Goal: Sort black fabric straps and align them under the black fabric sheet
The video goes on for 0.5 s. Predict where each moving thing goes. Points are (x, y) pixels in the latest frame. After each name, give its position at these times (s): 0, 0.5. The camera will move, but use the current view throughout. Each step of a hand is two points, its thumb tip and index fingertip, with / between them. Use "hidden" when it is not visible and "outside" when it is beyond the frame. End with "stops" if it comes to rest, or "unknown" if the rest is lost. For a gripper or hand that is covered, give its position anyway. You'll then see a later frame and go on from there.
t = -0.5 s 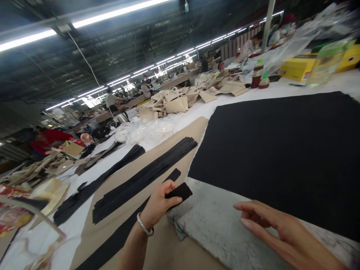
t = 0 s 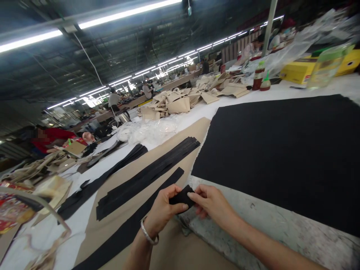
black fabric strap: (183, 198) (185, 208)
left hand: (191, 207)/(185, 198) (172, 181)/(169, 185)

